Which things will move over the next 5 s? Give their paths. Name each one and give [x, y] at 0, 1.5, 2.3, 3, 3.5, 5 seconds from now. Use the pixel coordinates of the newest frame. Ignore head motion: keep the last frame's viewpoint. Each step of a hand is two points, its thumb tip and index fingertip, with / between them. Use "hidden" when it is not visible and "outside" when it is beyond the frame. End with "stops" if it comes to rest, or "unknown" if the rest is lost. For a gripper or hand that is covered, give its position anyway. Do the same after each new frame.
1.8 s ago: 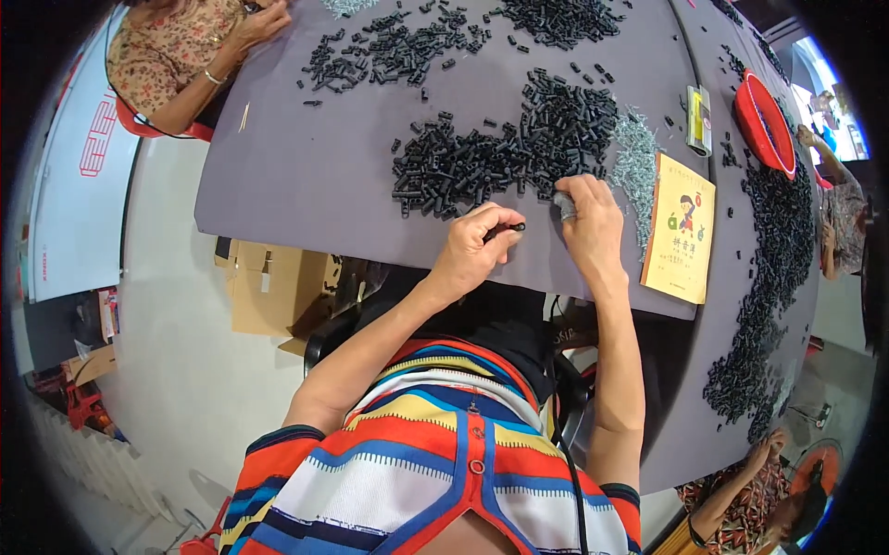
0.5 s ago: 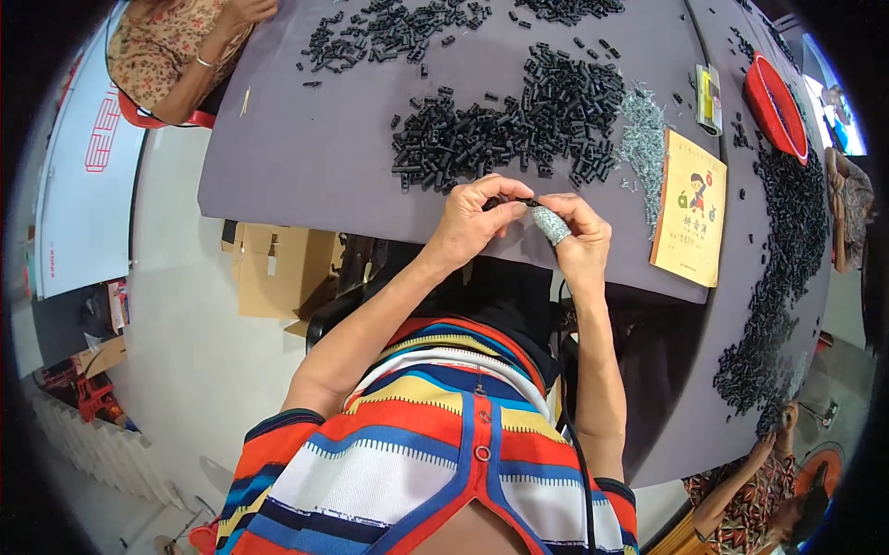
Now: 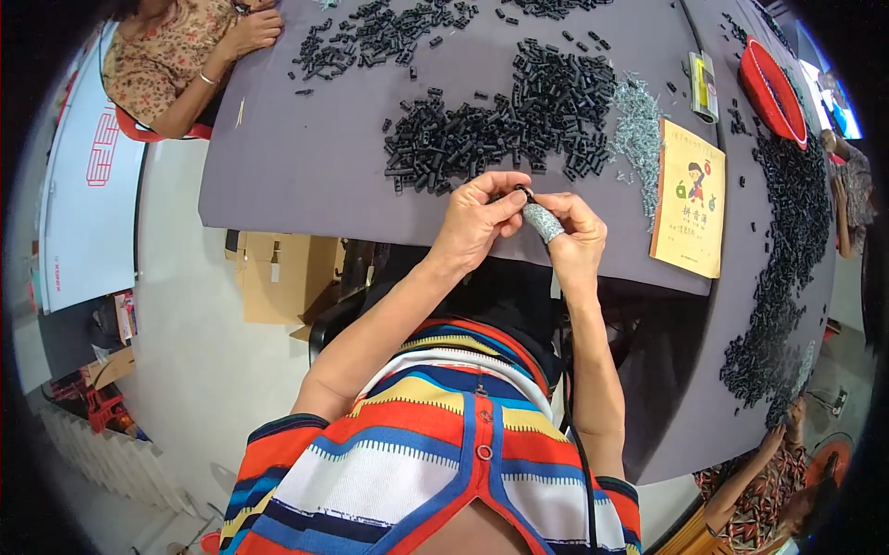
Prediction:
small black plastic tube part: [522, 193] [528, 200] [522, 197] [329, 282] hidden hidden
left hand: [520, 194]/[527, 180] [520, 194]/[522, 175] [523, 194]/[528, 174] [336, 268]/[339, 274] [339, 265]/[332, 253] [562, 192]/[564, 183]
right hand: [532, 213]/[535, 197] [518, 211]/[524, 187] [524, 210]/[525, 191] [635, 194]/[633, 180] [639, 200]/[635, 184] [602, 234]/[604, 208]

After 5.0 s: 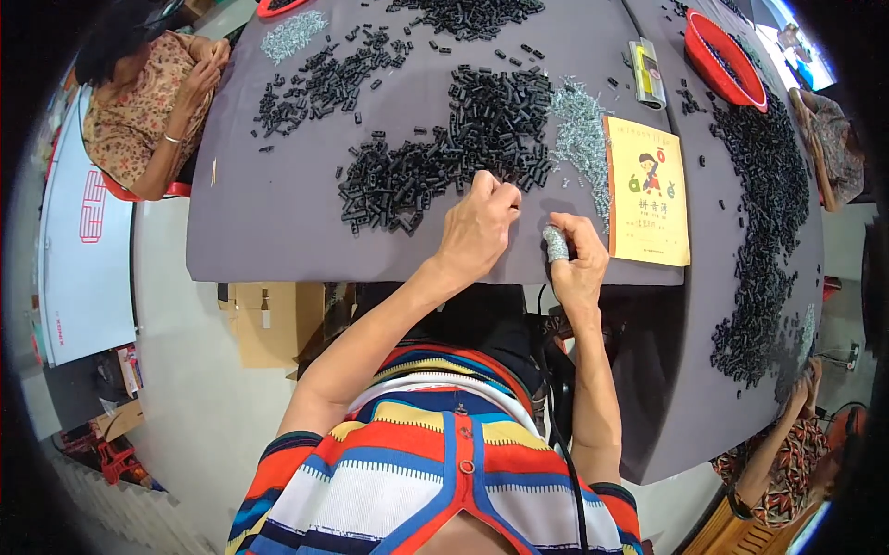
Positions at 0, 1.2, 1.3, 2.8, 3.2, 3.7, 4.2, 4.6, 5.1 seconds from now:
small black plastic tube part: hidden [482, 228] [482, 228] [461, 221] [460, 220] [466, 221] [472, 223] [475, 221] [476, 231]
small black plastic cap part: hidden hidden hidden hidden hidden [488, 210] [480, 227] [479, 224] hidden
left hand: [511, 209]/[511, 200] [475, 226]/[484, 222] [475, 225]/[485, 221] [450, 217]/[457, 213] [447, 217]/[456, 212] [456, 216]/[465, 210] [461, 217]/[469, 210] [464, 220]/[472, 211] [472, 220]/[475, 216]
right hand: [559, 243]/[556, 217] [505, 244]/[497, 225] [505, 244]/[498, 225] [504, 217]/[489, 200] [487, 197]/[476, 186] [503, 224]/[491, 207] [490, 241]/[488, 227] [495, 240]/[490, 228] [500, 248]/[483, 231]

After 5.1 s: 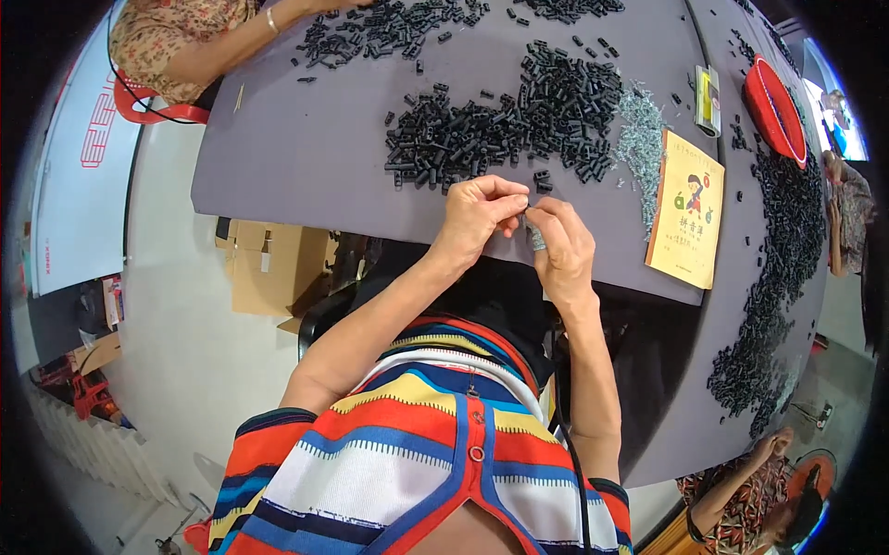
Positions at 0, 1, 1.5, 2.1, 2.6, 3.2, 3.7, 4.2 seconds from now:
small black plastic tube part: [525, 210] [528, 207] [532, 215] [505, 215] stops
right hand: [545, 231]/[535, 211] [512, 224]/[525, 196] [515, 223]/[527, 202] [602, 219]/[608, 202] [627, 227]/[624, 202] [630, 216]/[622, 192] [624, 207]/[614, 184] [628, 209]/[621, 185]

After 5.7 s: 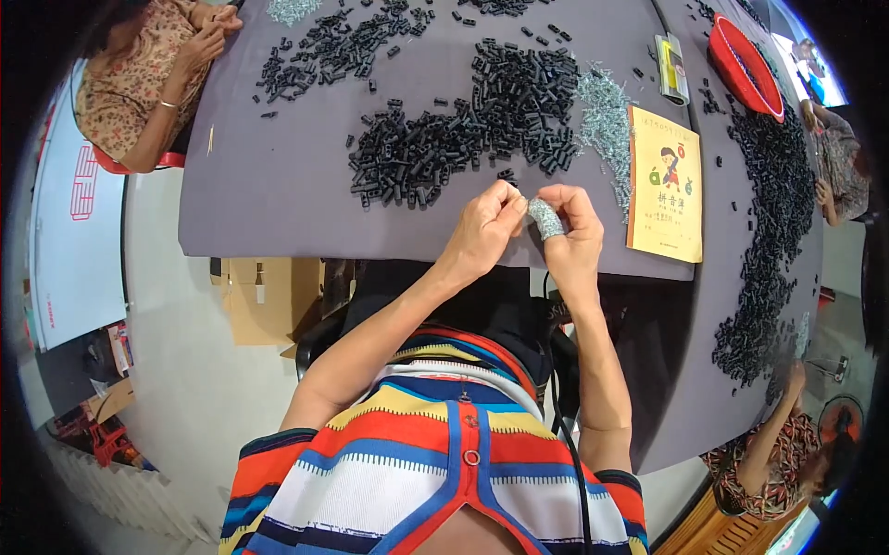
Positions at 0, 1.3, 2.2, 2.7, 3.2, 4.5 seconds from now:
small black plastic tube part: hidden hidden [515, 205] [516, 203] [518, 200] [486, 209]
left hand: [523, 199]/[519, 213] [510, 197]/[509, 184] [508, 198]/[518, 201] [510, 194]/[523, 199] [522, 201]/[528, 198] [492, 213]/[496, 205]
right hand: [542, 212]/[543, 196] [542, 217]/[537, 208] [536, 222]/[534, 206] [533, 221]/[529, 207] [532, 218]/[530, 203] [499, 215]/[504, 211]

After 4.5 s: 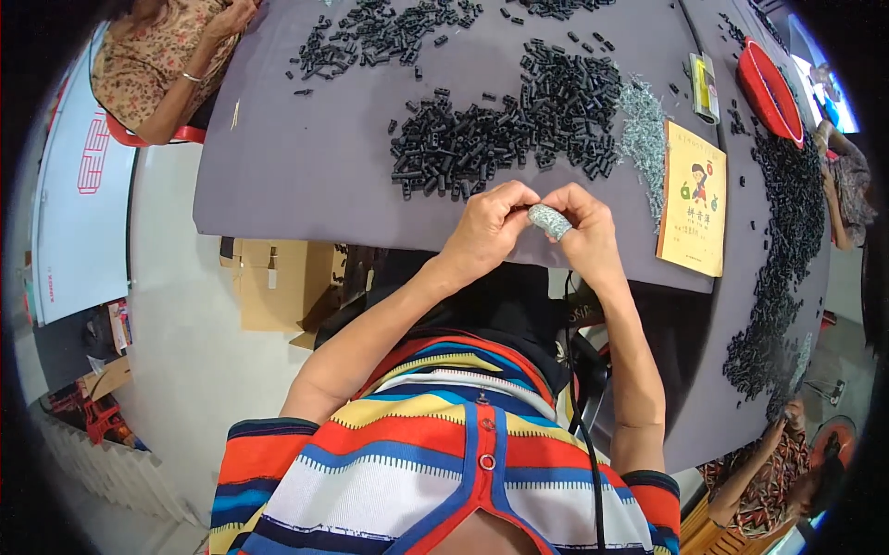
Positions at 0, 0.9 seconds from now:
right hand: [539, 215]/[544, 212] [570, 182]/[570, 172]

